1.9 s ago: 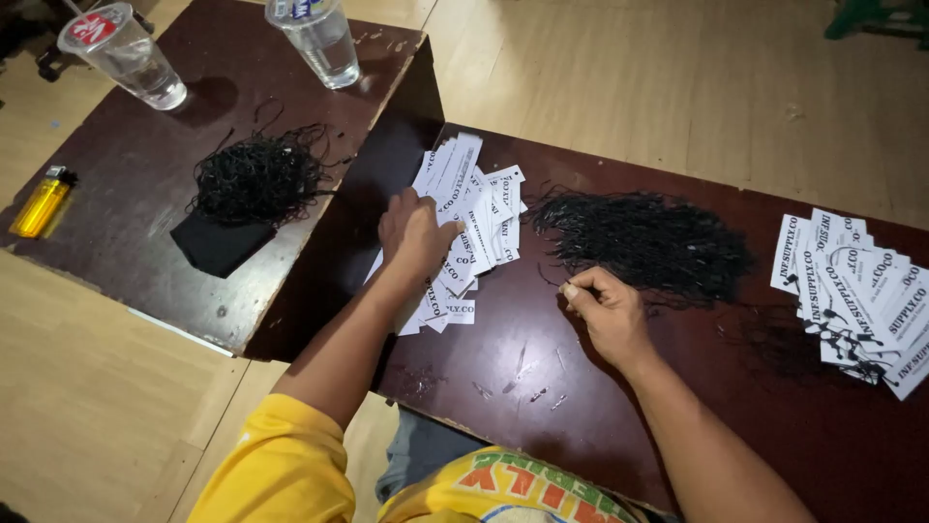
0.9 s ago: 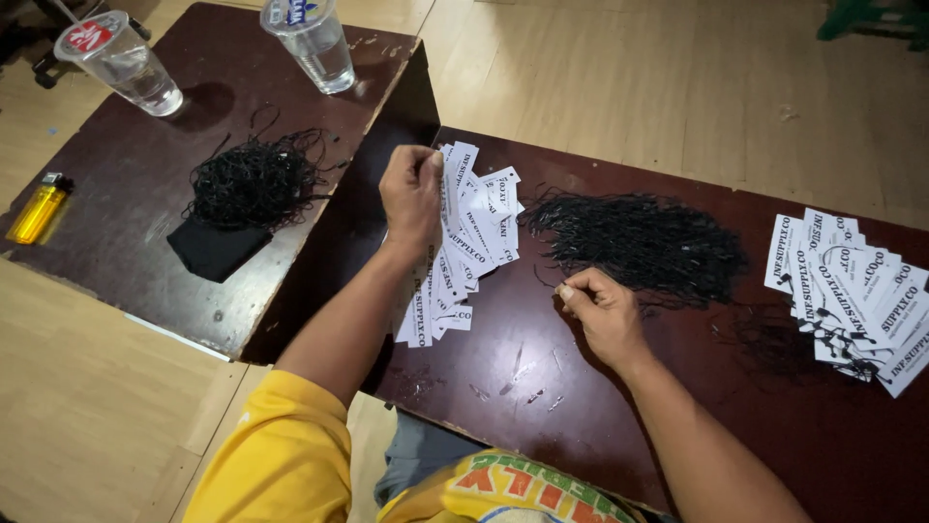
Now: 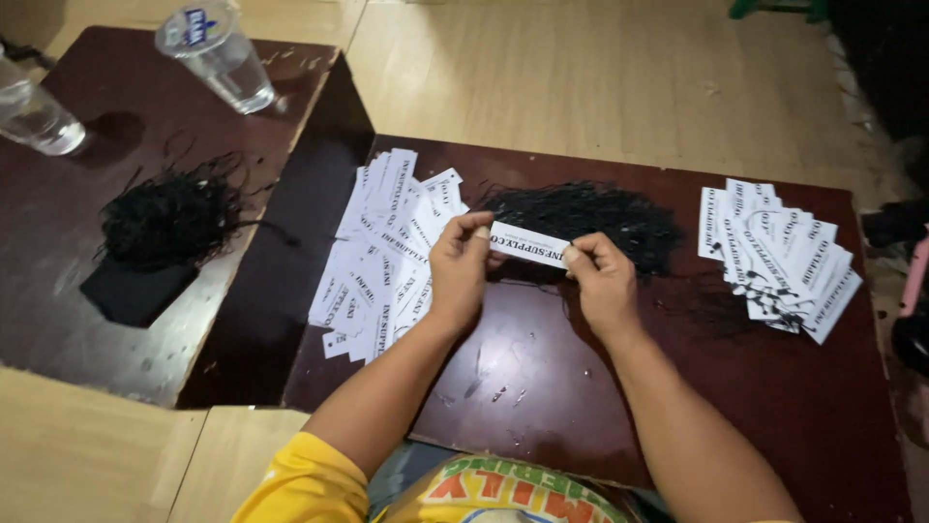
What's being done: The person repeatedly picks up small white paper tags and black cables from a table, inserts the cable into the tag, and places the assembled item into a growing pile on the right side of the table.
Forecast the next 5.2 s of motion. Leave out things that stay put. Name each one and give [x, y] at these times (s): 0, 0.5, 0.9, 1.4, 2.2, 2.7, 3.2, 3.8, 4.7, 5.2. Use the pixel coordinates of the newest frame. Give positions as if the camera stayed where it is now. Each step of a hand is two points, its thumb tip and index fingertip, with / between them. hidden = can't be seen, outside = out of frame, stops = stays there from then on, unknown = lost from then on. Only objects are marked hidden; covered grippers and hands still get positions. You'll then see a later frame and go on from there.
white paper tag: [530, 245] [546, 273] [544, 277] [549, 286] [545, 306] [534, 302] [581, 234] [649, 201] [734, 232] [812, 270]
black tag cord: [566, 267] [591, 252] [572, 261] [575, 264] [561, 270] [551, 271] [574, 271] [623, 256] [698, 273] [743, 302]
left hand: [482, 231]/[487, 219] [554, 260]/[573, 246] [552, 263]/[567, 237] [560, 272]/[576, 247] [557, 265]/[560, 264] [549, 260]/[551, 269] [496, 222]/[495, 228] [523, 249]/[520, 252] [569, 310]/[579, 297] [565, 303]/[573, 291]
right hand: [570, 253]/[569, 255] [599, 245]/[599, 250] [581, 252]/[575, 265] [583, 254]/[576, 261] [566, 266]/[563, 269] [560, 280]/[552, 255] [579, 258]/[582, 261] [633, 237]/[632, 239] [720, 265]/[745, 239] [770, 280]/[783, 260]

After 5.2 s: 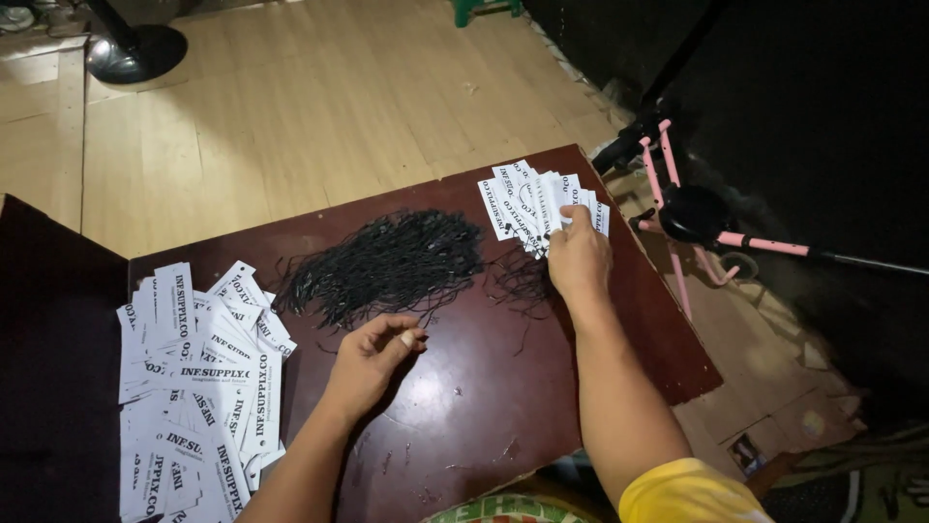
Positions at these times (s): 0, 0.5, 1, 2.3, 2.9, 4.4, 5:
white paper tag: [582, 212] [582, 203] [601, 238] stops
black tag cord: hidden hidden [461, 287] [467, 284] [463, 285] [502, 263] [420, 328]
left hand: [413, 337]/[417, 320] [395, 325]/[403, 312] [413, 335]/[415, 329] [421, 336]/[411, 333] [410, 327]/[413, 317] [365, 300]/[363, 297] [420, 328]/[416, 295]
right hand: [560, 233]/[561, 214] [551, 228]/[562, 215] [475, 288]/[472, 282] [476, 287]/[480, 278] [477, 286]/[480, 280] [510, 247]/[509, 237] [428, 334]/[420, 315]

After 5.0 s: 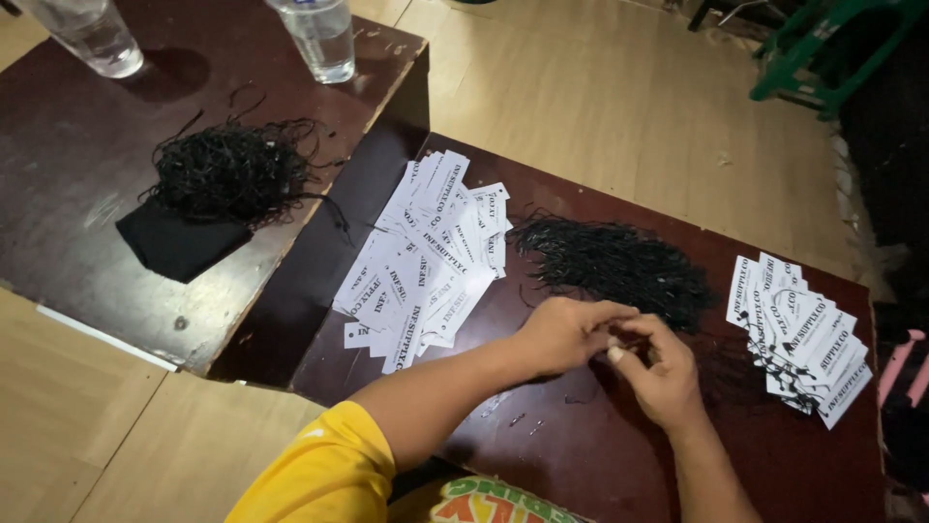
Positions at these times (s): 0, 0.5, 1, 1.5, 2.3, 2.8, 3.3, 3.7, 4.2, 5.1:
white paper tag: hidden hidden hidden hidden hidden [475, 279] [493, 216] [518, 194] [497, 200] [607, 329]
left hand: [613, 337]/[633, 309] [610, 332]/[631, 307] [546, 250]/[536, 237] [468, 227]/[452, 218] [474, 259]/[468, 239] [477, 258]/[472, 236] [459, 198]/[462, 183] [499, 221]/[482, 210] [496, 221]/[492, 200] [599, 331]/[615, 302]
right hand: [615, 348]/[620, 328] [610, 343]/[608, 347] [612, 337]/[608, 339] [610, 338]/[607, 340] [609, 338]/[606, 339] [608, 338]/[605, 338] [609, 338]/[608, 347] [608, 337]/[606, 347] [607, 337]/[605, 346] [624, 327]/[624, 329]

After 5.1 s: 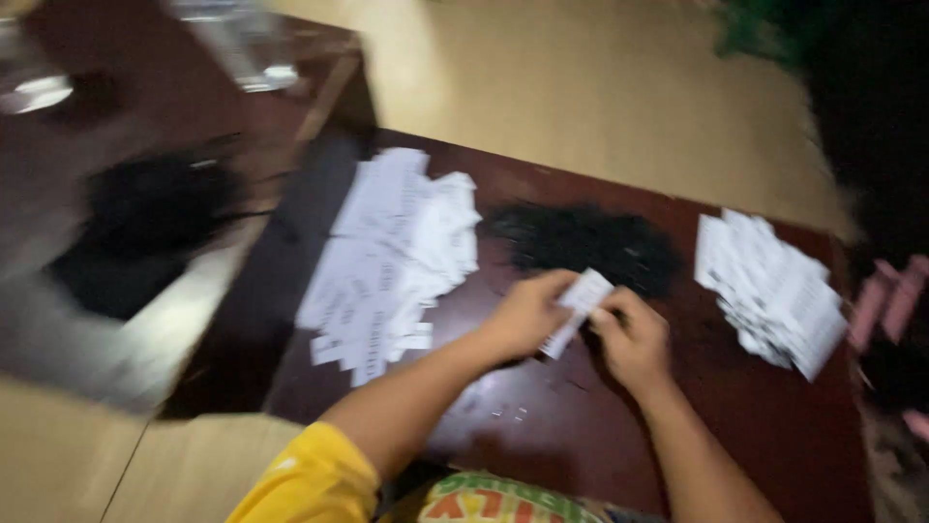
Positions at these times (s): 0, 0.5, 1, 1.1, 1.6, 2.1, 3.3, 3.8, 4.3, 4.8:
white paper tag: [576, 312] [580, 314] [570, 347] [574, 350] [555, 333] [653, 254] [815, 307] [819, 341] stops
black tag cord: [597, 317] [603, 302] [591, 309] [591, 308] [579, 314] [625, 302] [749, 339] hidden hidden hidden
left hand: [572, 314]/[584, 282] [576, 325]/[596, 291] [579, 309]/[586, 309] [578, 310]/[580, 314] [578, 302]/[576, 308] [520, 245]/[515, 250] [553, 280]/[558, 273] [524, 247]/[527, 242] [563, 307]/[566, 300] [562, 312]/[562, 300]
right hand: [596, 307]/[596, 308] [608, 296]/[605, 301] [596, 308]/[596, 313] [597, 311]/[594, 316] [582, 318]/[587, 299] [633, 286]/[633, 286] [794, 302]/[828, 304] [644, 304]/[641, 297] [650, 311]/[643, 309] [645, 314]/[642, 309]

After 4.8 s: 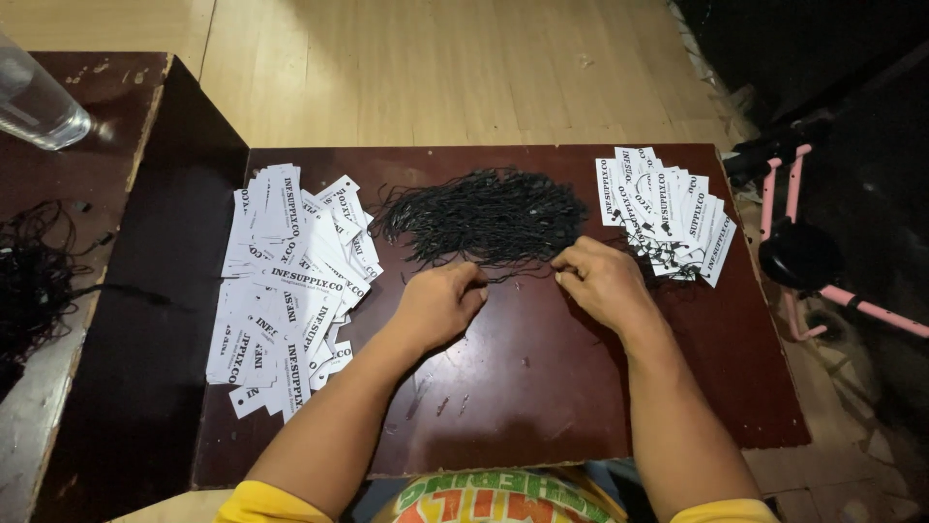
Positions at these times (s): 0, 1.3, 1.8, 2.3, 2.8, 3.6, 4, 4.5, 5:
black tag cord: [534, 269] [527, 271] [578, 250] [547, 293] [500, 298] [495, 299] [504, 299] stops
left hand: [483, 294]/[481, 282] [488, 284]/[488, 277] [438, 255]/[441, 252] [450, 263]/[453, 258] [504, 290]/[502, 268] [496, 292]/[502, 274] [378, 229]/[368, 229] [353, 232]/[313, 230] [311, 251]/[315, 235]
right hand: [562, 274]/[558, 269] [545, 269]/[541, 267] [589, 251]/[582, 244] [559, 291]/[549, 292] [497, 309]/[493, 298] [497, 302]/[496, 300] [506, 291]/[505, 298] stops

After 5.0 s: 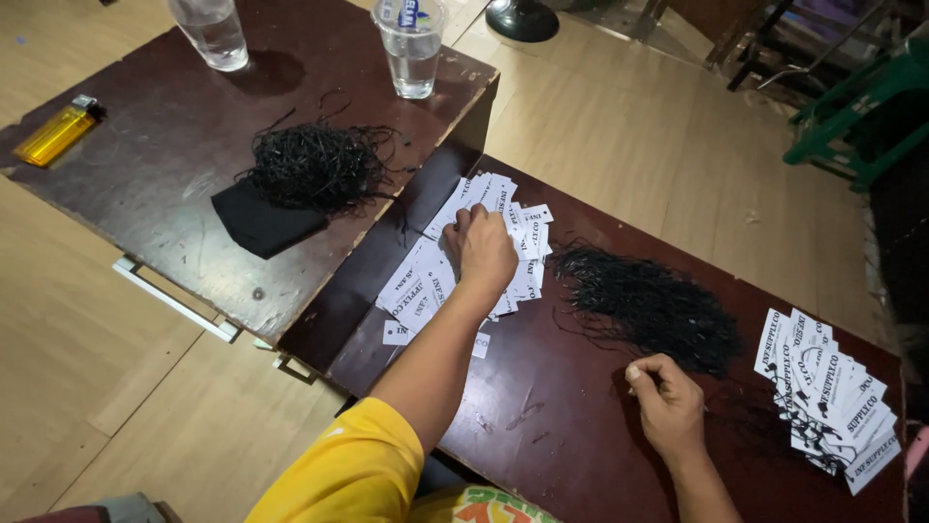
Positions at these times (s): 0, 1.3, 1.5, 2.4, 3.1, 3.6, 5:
white paper tag: hidden [506, 200] [510, 199] [590, 264] [631, 337] [627, 351] [599, 387]
black tag cord: [629, 376] [625, 374] [626, 375] [629, 369] [648, 362] [663, 355] [636, 363]
left hand: [492, 245]/[500, 235] [499, 211]/[512, 175] [513, 206]/[515, 187] [577, 278]/[573, 263] [626, 335]/[629, 310] [639, 337]/[648, 326] [630, 358]/[628, 364]
right hand: [635, 369]/[630, 377] [634, 368]/[629, 377] [634, 369]/[629, 377] [635, 361]/[630, 366] [651, 358]/[648, 359] [673, 353]/[670, 358] [641, 367]/[643, 357]

